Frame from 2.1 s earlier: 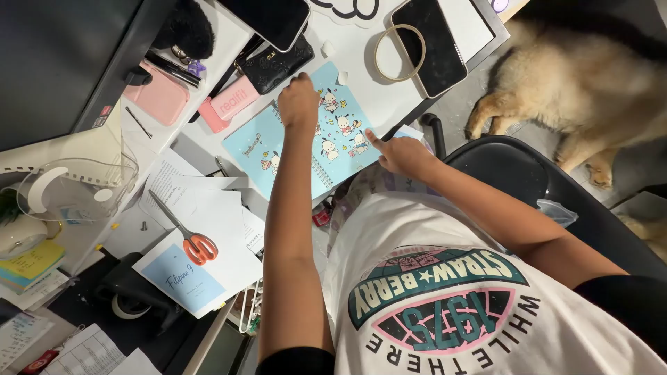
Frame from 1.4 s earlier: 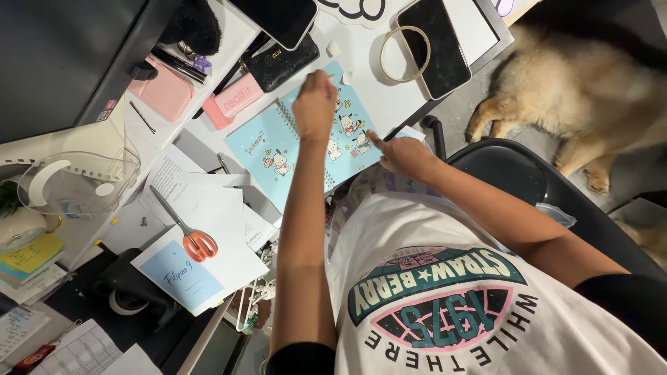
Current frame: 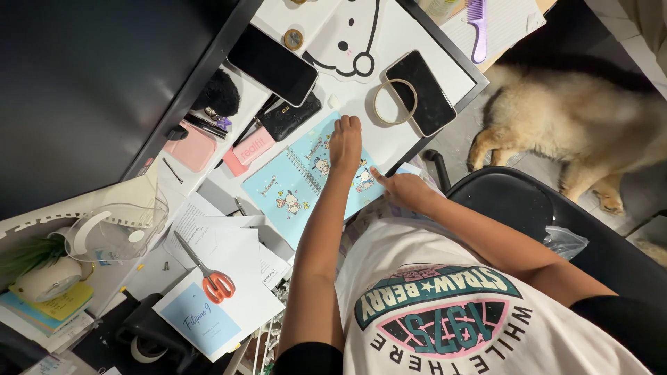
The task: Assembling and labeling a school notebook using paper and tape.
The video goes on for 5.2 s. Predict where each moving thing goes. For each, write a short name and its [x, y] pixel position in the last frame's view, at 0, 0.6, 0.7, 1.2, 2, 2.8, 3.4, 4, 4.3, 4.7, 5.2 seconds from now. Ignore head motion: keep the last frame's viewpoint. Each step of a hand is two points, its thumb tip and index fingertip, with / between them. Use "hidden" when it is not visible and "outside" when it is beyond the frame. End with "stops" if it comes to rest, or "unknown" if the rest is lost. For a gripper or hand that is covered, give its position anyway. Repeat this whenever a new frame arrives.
light blue spiral notebook: [313, 177] [313, 177] [312, 177] [364, 144] stops
blue Filipino 9 label sheet: hidden hidden hidden hidden hidden outside [620, 56] [465, 121] [424, 116] [403, 126] [402, 121]
left hand: [357, 130]/[353, 124] [351, 127]/[353, 123] [339, 114]/[342, 108] [335, 102]/[335, 91] outside outside [525, 92]/[499, 74] [440, 164]/[437, 171] [418, 178]/[422, 181] [400, 187]/[409, 187] [403, 186]/[410, 186]
right hand: [389, 192]/[371, 167] [388, 191]/[371, 164] [386, 191]/[371, 164] [405, 172]/[397, 134] outside outside [551, 93]/[520, 54] [419, 85]/[424, 77] [380, 84]/[383, 76] [363, 92]/[369, 84] [360, 82]/[366, 77]

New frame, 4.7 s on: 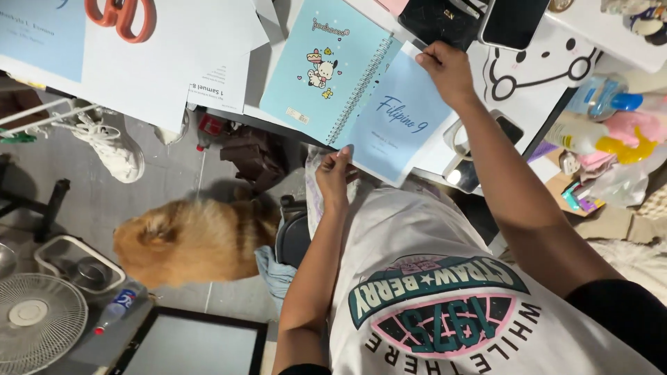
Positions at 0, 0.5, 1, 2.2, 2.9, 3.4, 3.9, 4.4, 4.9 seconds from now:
left hand: [347, 148]/[348, 157] [348, 150]/[348, 157] [361, 152]/[363, 160] [360, 145]/[362, 158] [359, 144]/[361, 156] [358, 142]/[360, 156] [358, 142]/[360, 157] [358, 142]/[360, 157] [361, 147]/[362, 160]
right hand: [416, 58]/[423, 60] [422, 48]/[427, 53] [422, 50]/[427, 55] [421, 48]/[429, 54] stops

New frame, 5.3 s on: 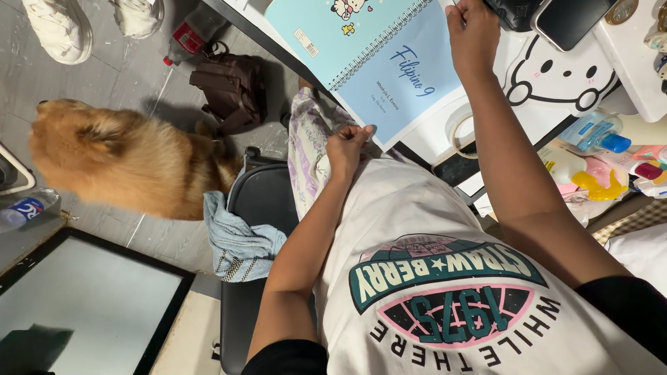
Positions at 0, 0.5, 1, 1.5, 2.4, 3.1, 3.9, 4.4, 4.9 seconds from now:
left hand: [370, 125]/[366, 134] [369, 124]/[366, 134] [370, 138]/[371, 141] [372, 129]/[368, 143] [394, 116]/[380, 78] [440, 57]/[446, 6] [399, 95]/[404, 49] [440, 95]/[453, 48] [362, 117]/[360, 79]
right hand: [450, 8]/[457, 17] [451, 8]/[453, 17] [450, 5]/[452, 17] [448, 6]/[455, 21] [450, 4]/[459, 15] [455, 0]/[461, 10] [451, 27]/[473, 21] [457, 34]/[474, 27] [395, 75]/[399, 40]

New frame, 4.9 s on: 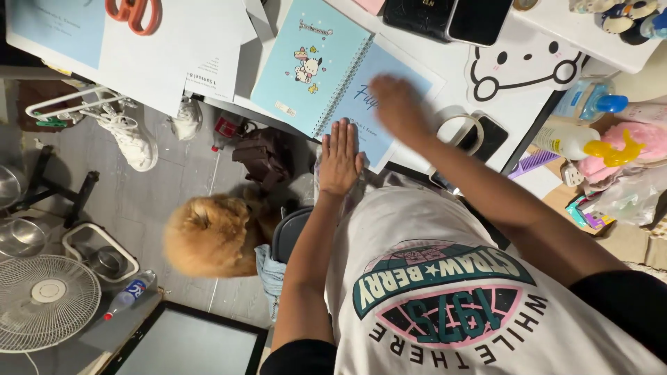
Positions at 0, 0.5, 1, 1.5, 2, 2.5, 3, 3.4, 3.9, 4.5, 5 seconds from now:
light blue spiral notebook: [342, 86] [342, 86] [371, 89] [386, 81] [390, 74] [393, 71] [394, 68] [391, 72] [385, 75] [395, 71] [461, 26]
blue Filipino 9 label sheet: [379, 105] [379, 105] [402, 110] [415, 103] [411, 102] [411, 103] [412, 98] [411, 99] [405, 100] [410, 99] [454, 70]
left hand: [359, 151]/[348, 123] [360, 132]/[357, 100] [389, 66]/[395, 27] [399, 50]/[397, 35] [408, 45]/[402, 35] [414, 40]/[413, 33] [409, 35]/[406, 35] [404, 37]/[402, 39] [408, 37]/[401, 40] [435, 48]/[420, 47] [443, 44]/[449, 27]
right hand: [378, 110]/[371, 84] [380, 106]/[387, 68] [399, 100]/[407, 64] [406, 81]/[421, 49] [427, 38]/[431, 35] [427, 37]/[436, 35] [423, 46]/[429, 41] [420, 44]/[417, 44] [436, 59]/[437, 62] [457, 58]/[462, 59] [488, 60]/[501, 50]

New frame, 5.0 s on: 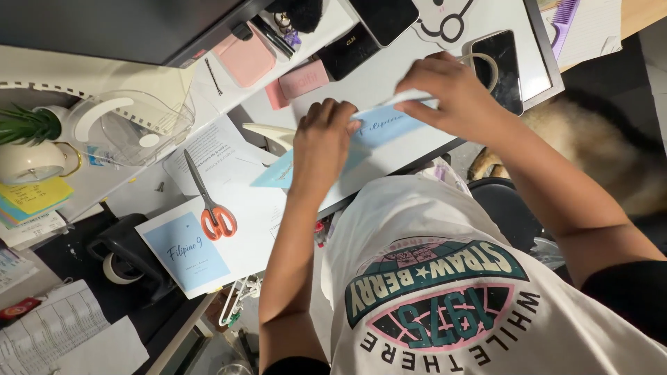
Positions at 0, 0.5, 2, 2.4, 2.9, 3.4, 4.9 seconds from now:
light blue spiral notebook: [342, 141] [365, 147] [357, 135] stops
blue Filipino 9 label sheet: [388, 123] [456, 117] [435, 100] [431, 101] stops
left hand: [357, 125]/[350, 116] [369, 179]/[375, 160] [414, 168]/[407, 162] [414, 173]/[410, 169] [419, 172]/[415, 169] [413, 171]/[410, 169] [392, 172]/[384, 164]
right hand: [399, 107]/[402, 90] [462, 162]/[467, 166] [437, 159]/[435, 157] [438, 160]/[434, 160] [437, 158]/[436, 158] [434, 161]/[430, 155] [424, 159]/[427, 138]

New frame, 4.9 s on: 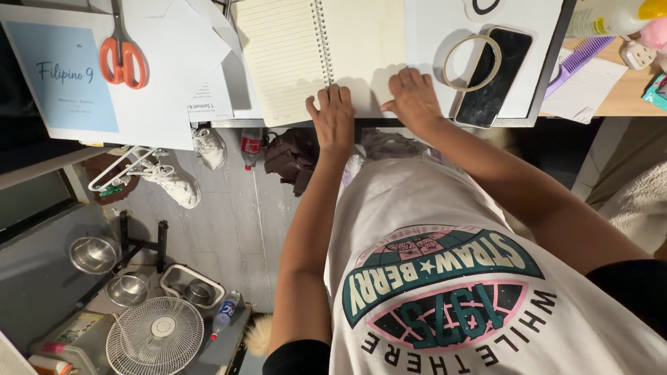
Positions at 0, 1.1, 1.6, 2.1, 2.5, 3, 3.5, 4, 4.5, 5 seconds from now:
light blue spiral notebook: [323, 50] [330, 53] [339, 62] [341, 63] [299, 120] [335, 98] [352, 72] stops
blue Filipino 9 label sheet: [414, 42] [419, 45] [429, 58] [439, 29] [367, 96] [390, 96] [396, 73] stops
left hand: [346, 108]/[342, 95] [345, 140]/[342, 110] [339, 139]/[346, 116] [337, 123]/[336, 121] [298, 107]/[293, 109] [336, 31]/[332, 30] [356, 44]/[351, 13] [357, 77]/[355, 46] [357, 77]/[354, 45] [350, 129]/[363, 99]
right hand: [382, 111]/[395, 88] [398, 136]/[387, 108] [407, 130]/[385, 120] [403, 118]/[386, 113] [389, 82]/[384, 63] [427, 20]/[419, 18] [416, 37]/[421, 3] [371, 136]/[363, 107] [392, 87]/[386, 51] [400, 131]/[397, 96]

